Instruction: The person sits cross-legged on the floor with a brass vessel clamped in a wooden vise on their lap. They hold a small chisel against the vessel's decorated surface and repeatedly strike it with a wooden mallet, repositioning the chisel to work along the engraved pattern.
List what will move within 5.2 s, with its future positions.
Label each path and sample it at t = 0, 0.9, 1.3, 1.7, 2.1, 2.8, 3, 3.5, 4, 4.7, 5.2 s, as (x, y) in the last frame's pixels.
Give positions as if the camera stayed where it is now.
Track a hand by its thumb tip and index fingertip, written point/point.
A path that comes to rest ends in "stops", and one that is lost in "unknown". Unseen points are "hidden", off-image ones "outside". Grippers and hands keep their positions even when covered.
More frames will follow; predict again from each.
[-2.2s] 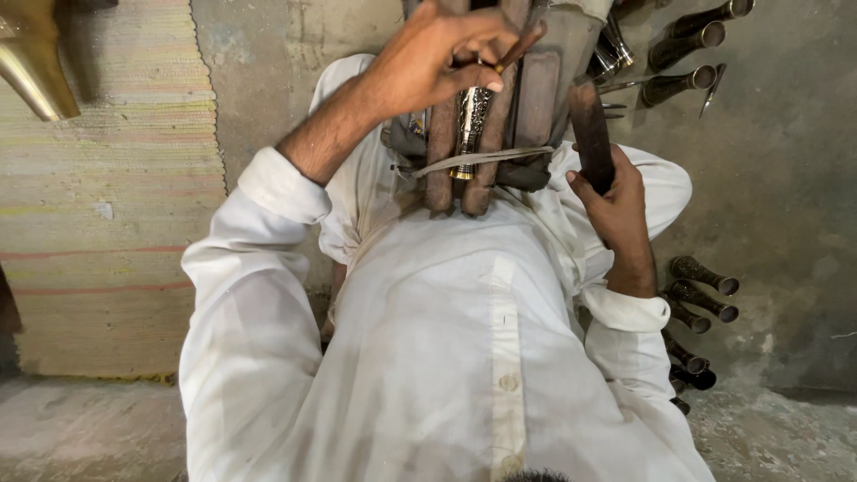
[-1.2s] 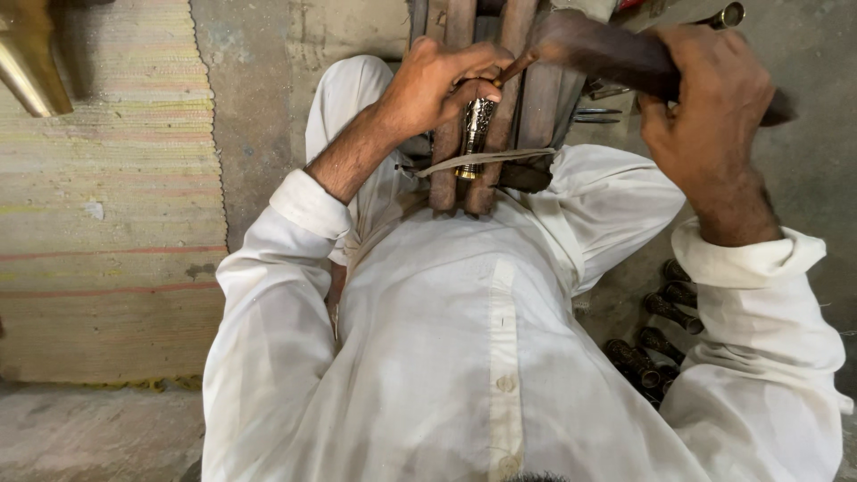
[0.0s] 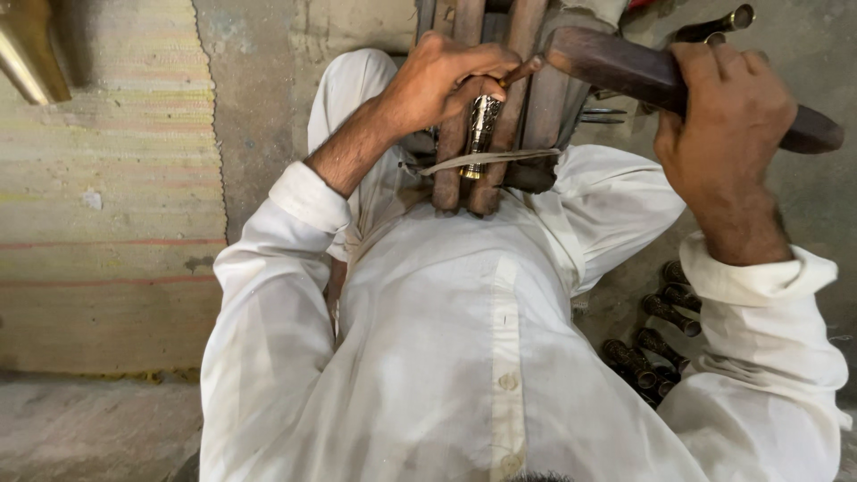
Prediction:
small wooden-handled chisel: (516, 75) (436, 35) (436, 48) (521, 69) (521, 71) (525, 73) (525, 74) (529, 75) (534, 73) (517, 53) (512, 81)
dark wooden mallet: (683, 86) (530, 38) (519, 40) (592, 78) (643, 78) (641, 79) (652, 80) (644, 97) (666, 73) (617, 117) (599, 108)
left hand: (499, 89)/(518, 60) (453, 69)/(443, 37) (448, 82)/(441, 42) (505, 93)/(525, 54) (507, 97)/(522, 57) (510, 99)/(521, 62) (508, 98)/(521, 62) (512, 99)/(529, 61) (515, 98)/(532, 61) (509, 84)/(517, 41) (503, 105)/(514, 61)
right hand: (683, 102)/(688, 66) (493, 76)/(519, 52) (470, 73)/(473, 43) (564, 107)/(571, 74) (612, 109)/(638, 83) (629, 107)/(652, 71) (632, 110)/(654, 71) (641, 117)/(656, 82) (631, 109)/(657, 82) (610, 148)/(624, 115) (585, 135)/(605, 104)

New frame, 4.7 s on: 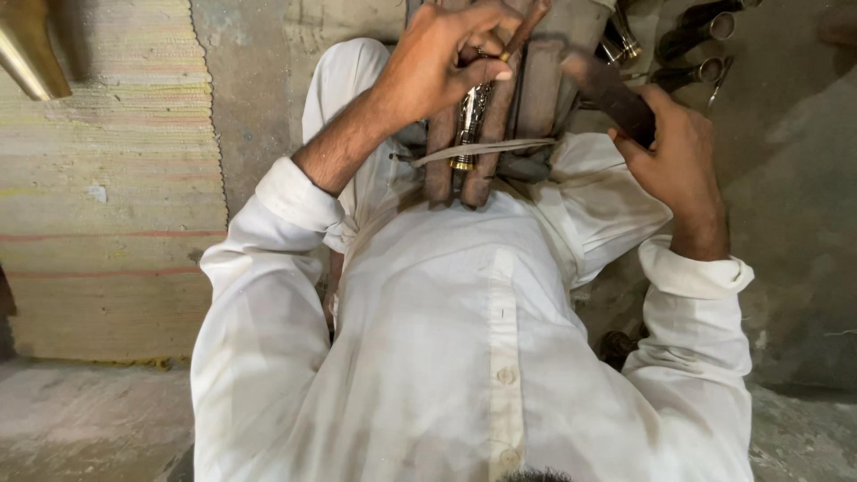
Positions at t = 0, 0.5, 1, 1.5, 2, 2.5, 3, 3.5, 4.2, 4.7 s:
small wooden-handled chisel: (518, 39) (514, 68) (513, 62) (517, 63) (518, 65) (519, 71) (513, 61) (495, 57) (499, 68) (500, 65)
dark wooden mallet: (624, 104) (605, 95) (644, 51) (658, 36) (690, 29) (662, 62) (668, 52) (623, 55) (644, 32) (643, 8)
left hand: (510, 71)/(518, 26) (505, 94)/(515, 48) (502, 91)/(508, 49) (508, 94)/(515, 49) (508, 96)/(518, 50) (505, 94)/(517, 55) (504, 88)/(512, 46) (494, 86)/(489, 46) (492, 95)/(491, 54) (495, 94)/(493, 55)
right hand: (616, 136)/(630, 102) (590, 123)/(610, 91) (645, 71)/(652, 42) (646, 67)/(669, 23) (653, 67)/(674, 34) (646, 67)/(680, 16) (663, 68)/(679, 24) (610, 90)/(628, 61) (641, 43)/(637, 3) (637, 33)/outside

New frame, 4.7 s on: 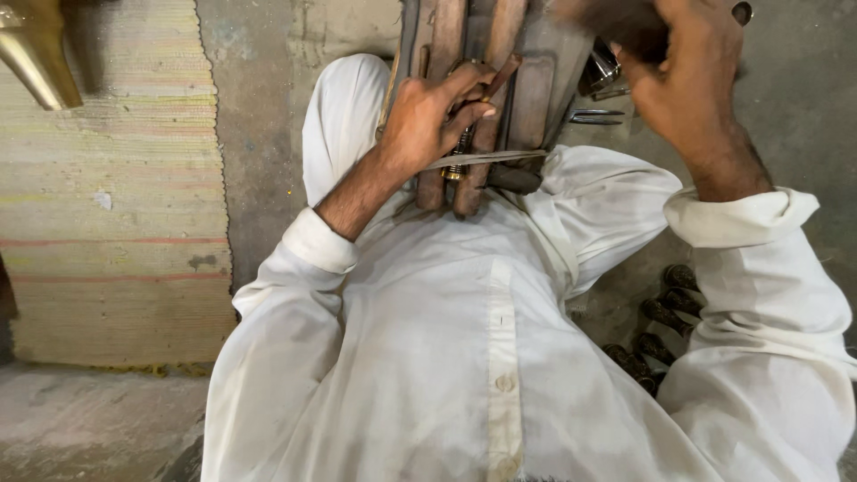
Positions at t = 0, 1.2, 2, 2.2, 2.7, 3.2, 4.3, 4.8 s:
small wooden-handled chisel: (498, 80) (495, 77) (400, 72) (425, 72) (482, 87) (488, 81) (499, 87) (502, 91)
dark wooden mallet: (636, 27) (691, 30) (470, 49) (471, 46) (590, 51) (642, 41) stops
left hand: (493, 108)/(491, 71) (488, 108)/(486, 67) (423, 100)/(407, 73) (442, 104)/(429, 68) (483, 116)/(476, 73) (484, 110)/(480, 70) (493, 116)/(496, 71) (492, 115)/(499, 75)
right hand: (630, 51)/(635, 18) (643, 59)/(644, 27) (429, 75)/(479, 60) (439, 76)/(484, 45) (573, 77)/(588, 35) (636, 54)/(637, 28) (651, 63)/(646, 29) (654, 71)/(650, 37)

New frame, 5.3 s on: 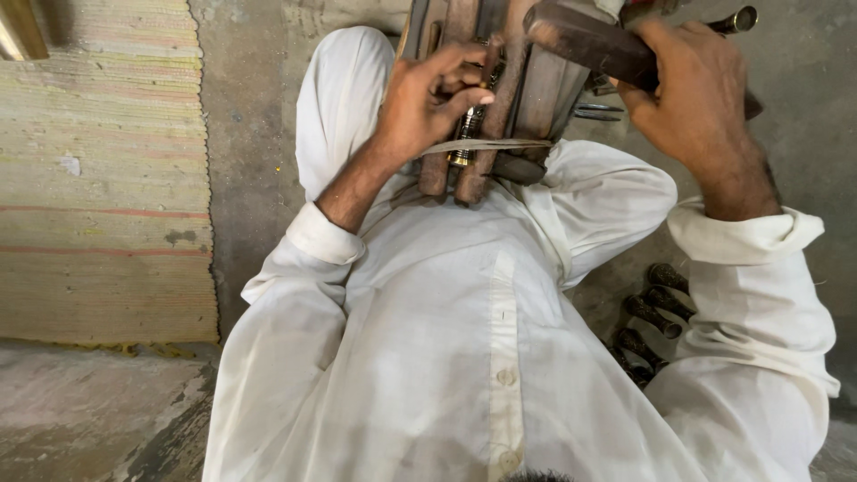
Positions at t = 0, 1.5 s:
dark wooden mallet: (629, 58) (661, 15)
right hand: (626, 82)/(637, 52) (645, 43)/(647, 4)

